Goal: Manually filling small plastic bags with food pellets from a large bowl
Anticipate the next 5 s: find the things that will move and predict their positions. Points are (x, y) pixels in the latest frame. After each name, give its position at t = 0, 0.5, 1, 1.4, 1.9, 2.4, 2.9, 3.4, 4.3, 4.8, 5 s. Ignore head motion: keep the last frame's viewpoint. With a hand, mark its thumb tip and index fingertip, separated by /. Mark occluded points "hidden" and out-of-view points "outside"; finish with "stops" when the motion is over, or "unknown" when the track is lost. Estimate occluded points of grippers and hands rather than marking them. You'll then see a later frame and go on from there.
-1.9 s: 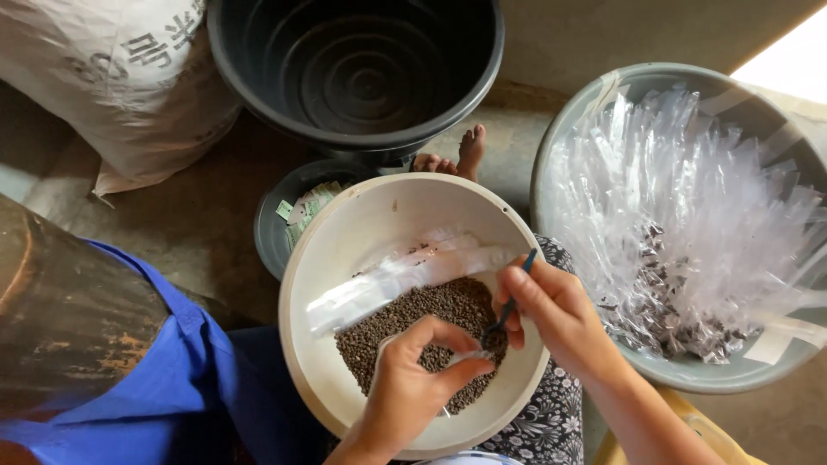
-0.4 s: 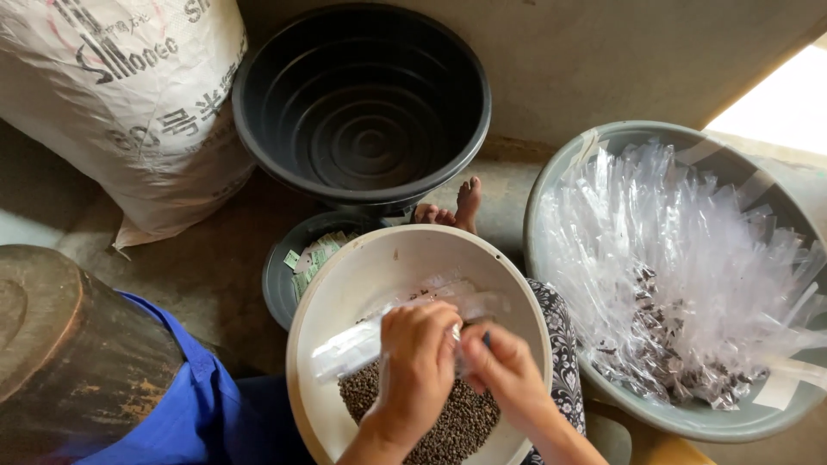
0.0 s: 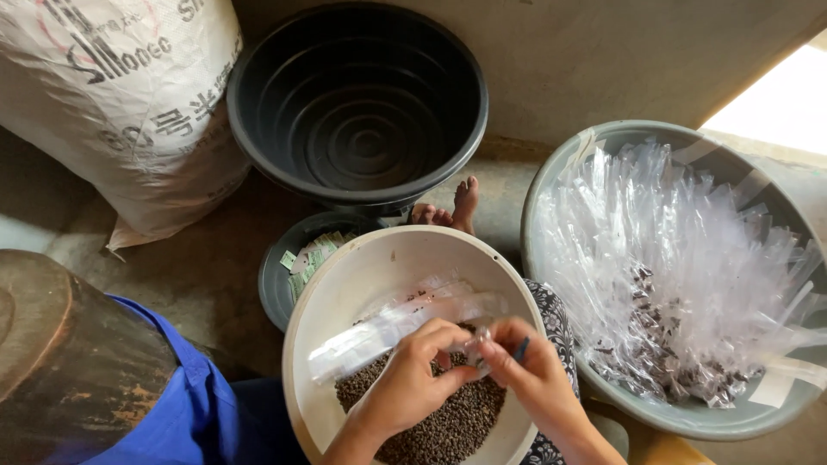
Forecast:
small blue scoop: (519, 351) (611, 323) (528, 335) (515, 336) (494, 339) (453, 378) (466, 348) (476, 322) (576, 285) (476, 397) (496, 323)
narrow clear plastic bag: (476, 347) (545, 268) hidden hidden hidden hidden hidden hidden hidden hidden hidden
narrow clear plastic bag: hidden hidden (484, 295) (434, 380) (467, 372) (436, 340) (428, 348) (434, 369) (485, 324) (439, 357) (466, 332)
left hand: (477, 374)/(479, 349) (482, 245)/(478, 218) (478, 284)/(474, 286) (463, 404)/(428, 385) (492, 389)/(472, 360) (476, 332)/(471, 315) (468, 350)/(469, 347) (464, 378)/(429, 369) (458, 349)/(463, 374) (448, 342)/(443, 307) (456, 349)/(466, 314)
right hand: (483, 350)/(480, 350) (590, 315)/(587, 313) (540, 310)/(519, 297) (454, 321)/(445, 323) (487, 334)/(491, 346) (462, 342)/(444, 326) (447, 362)/(436, 353) (476, 310)/(469, 329) (545, 283)/(540, 288) (445, 399)/(435, 392) (483, 323)/(469, 297)

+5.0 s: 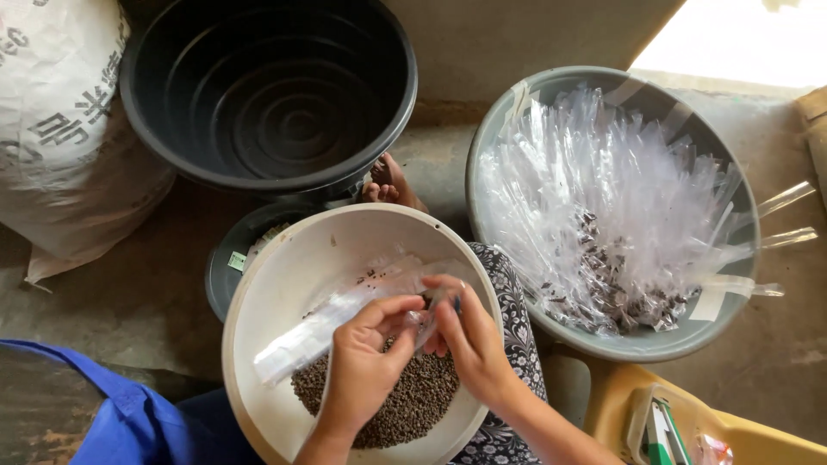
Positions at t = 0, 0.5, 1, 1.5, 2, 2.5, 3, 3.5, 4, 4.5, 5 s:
small blue scoop: (455, 305) (437, 325) (447, 327) (462, 331) (502, 335) (547, 294) (427, 312) (443, 324) (461, 355) (436, 412) (455, 333)
narrow clear plastic bag: (425, 319) (423, 282) (412, 320) (426, 354) (419, 274) hidden hidden hidden hidden hidden hidden
narrow clear plastic bag: hidden hidden hidden hidden hidden (428, 271) (332, 380) (421, 361) (412, 352) (402, 378) (421, 343)
left hand: (417, 338)/(423, 301) (404, 328)/(415, 307) (410, 315)/(410, 298) (424, 345)/(420, 344) (359, 219)/(367, 217) (425, 259)/(431, 255) (385, 404)/(342, 389) (455, 369)/(425, 338) (461, 383)/(426, 295) (397, 333)/(392, 309) (424, 345)/(421, 333)
right hand: (441, 308)/(425, 283) (428, 291)/(417, 308) (418, 341)/(419, 338) (439, 336)/(430, 349) (477, 332)/(468, 327) (567, 265)/(537, 278) (424, 323)/(425, 330) (439, 306)/(442, 323) (424, 370)/(431, 360) (412, 418)/(407, 411) (426, 352)/(424, 342)

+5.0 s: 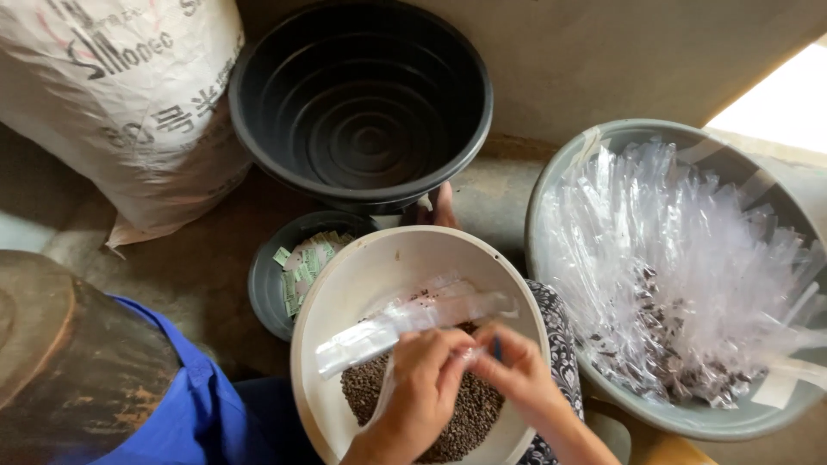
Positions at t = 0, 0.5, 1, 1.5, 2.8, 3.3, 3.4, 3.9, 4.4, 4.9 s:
small blue scoop: (498, 350) (495, 368) (649, 322) hidden (572, 300) (495, 320) (489, 329) (512, 354) (547, 371) (600, 334)
narrow clear plastic bag: (465, 354) (444, 312) hidden hidden hidden hidden hidden hidden hidden hidden
narrow clear plastic bag: hidden hidden (495, 300) (378, 341) (485, 334) (474, 350) (462, 333) (472, 363) (484, 292) hidden
left hand: (470, 356)/(470, 344) (429, 291)/(436, 297) (502, 300)/(499, 293) (487, 331)/(496, 316) (471, 353)/(473, 371) (459, 359)/(473, 357) (465, 356)/(472, 359) (473, 368)/(469, 355) (441, 228)/(446, 228) (489, 281)/(492, 279)
right hand: (466, 364)/(465, 354) (468, 360)/(462, 364) (634, 309)/(640, 304) (462, 334)/(453, 324) (544, 306)/(533, 303) (481, 325)/(477, 334) (470, 328)/(486, 333) (482, 355)/(473, 365) (528, 369)/(520, 366) (619, 305)/(585, 313)

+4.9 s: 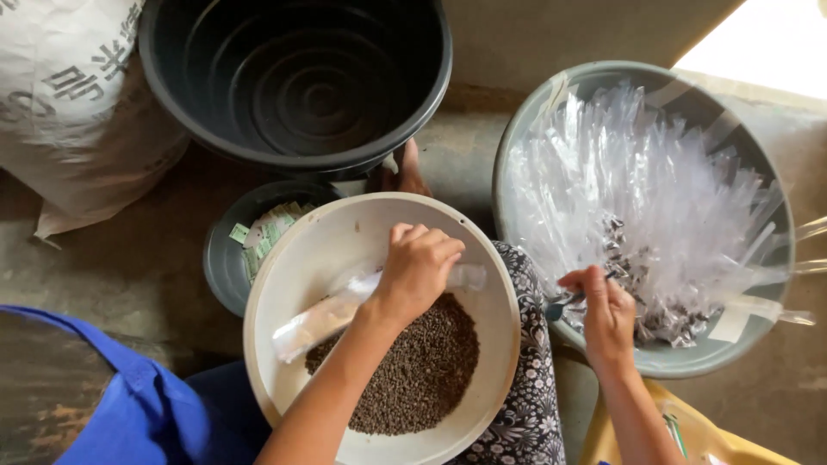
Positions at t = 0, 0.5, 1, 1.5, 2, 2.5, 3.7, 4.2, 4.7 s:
small blue scoop: (574, 300) (433, 307) (486, 316) (476, 352) (466, 384) (472, 305) (621, 302) (507, 310) (441, 291)
narrow clear plastic bag: (460, 275) (377, 373) (446, 363) (433, 342) (419, 343) (437, 301) (536, 237) hidden hidden
narrow clear plastic bag: hidden hidden hidden hidden hidden hidden hidden (453, 269) (399, 360)
left hand: (461, 255)/(464, 253) (413, 397)/(368, 368) (473, 376)/(448, 340) (496, 355)/(462, 280) (413, 309)/(416, 280) (432, 314)/(437, 311) (464, 236)/(463, 231) (451, 265)/(456, 252) (410, 387)/(378, 376)
right hand: (592, 270)/(558, 280) (432, 318)/(427, 319) (495, 295)/(480, 313) (453, 350)/(441, 343) (449, 385)/(437, 381) (445, 303)/(449, 302) (596, 288)/(592, 283) (523, 285)/(499, 278) (431, 310)/(429, 305)

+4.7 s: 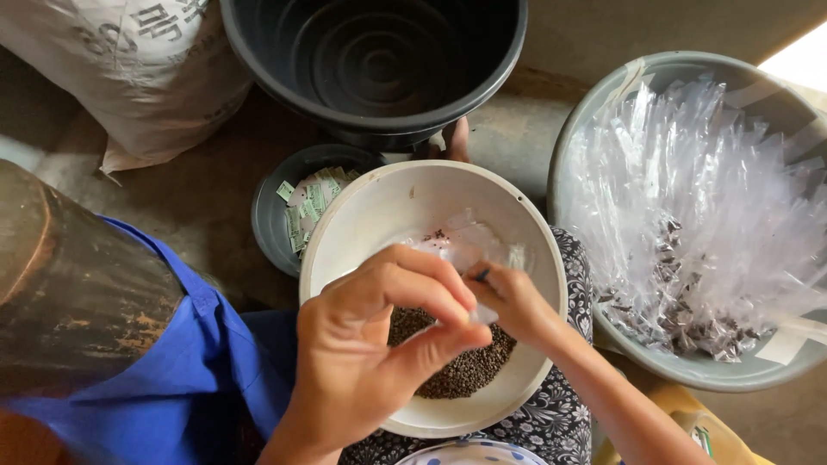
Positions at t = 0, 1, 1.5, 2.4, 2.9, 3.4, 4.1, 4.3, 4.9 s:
small blue scoop: (481, 276) (502, 326) (490, 384) (530, 314) (639, 303) (514, 299) (472, 306) (475, 309) (477, 322)
narrow clear plastic bag: (476, 315) (465, 304) (451, 329) (487, 310) (566, 234) hidden hidden hidden hidden
narrow clear plastic bag: hidden hidden hidden hidden hidden (505, 258) (411, 287) (451, 283) (446, 268)
left hand: (482, 343)/(457, 326) (520, 303)/(503, 284) (450, 278)/(455, 256) (495, 310)/(490, 318) (519, 228)/(513, 203) (509, 256)/(517, 249) (428, 300)/(418, 298) (470, 289)/(464, 265) (464, 263)/(464, 252)
right hand: (470, 294)/(468, 289) (473, 330)/(467, 297) (500, 379)/(457, 373) (495, 306)/(492, 272) (615, 289)/(618, 296) (527, 286)/(518, 256) (479, 297)/(469, 302) (471, 311)/(461, 308) (482, 311)/(488, 260)

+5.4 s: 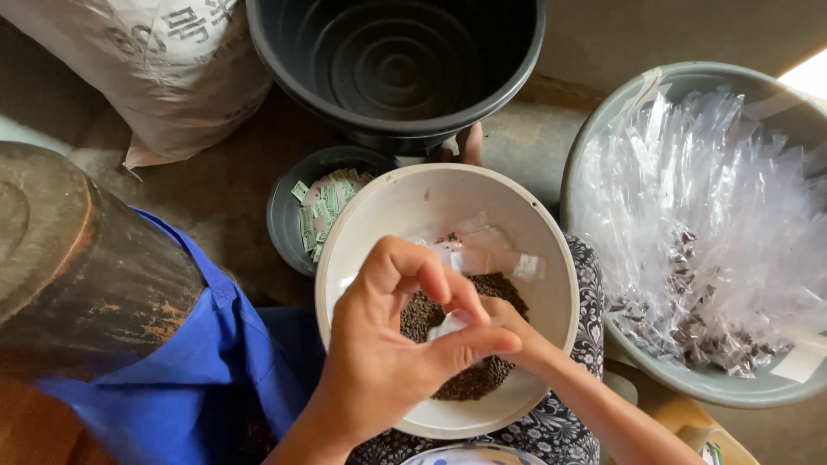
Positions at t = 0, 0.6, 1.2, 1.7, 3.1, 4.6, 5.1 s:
small blue scoop: (503, 308) (529, 292) (606, 287) (518, 299) (659, 281) hidden (515, 367)
narrow clear plastic bag: (451, 325) (476, 326) (519, 290) (500, 281) hidden hidden hidden
narrow clear plastic bag: hidden hidden hidden hidden (510, 275) (469, 272) (463, 301)
left hand: (506, 347)/(438, 300) (512, 308)/(484, 279) (486, 302)/(480, 310) (480, 314)/(495, 316) (514, 260)/(513, 256) (528, 288)/(501, 265) (445, 260)/(455, 252)
right hand: (461, 326)/(452, 310) (513, 308)/(495, 295) (573, 288)/(566, 289) (502, 291)/(505, 291) (645, 273)/(622, 275) (468, 338)/(466, 337) (499, 358)/(482, 354)

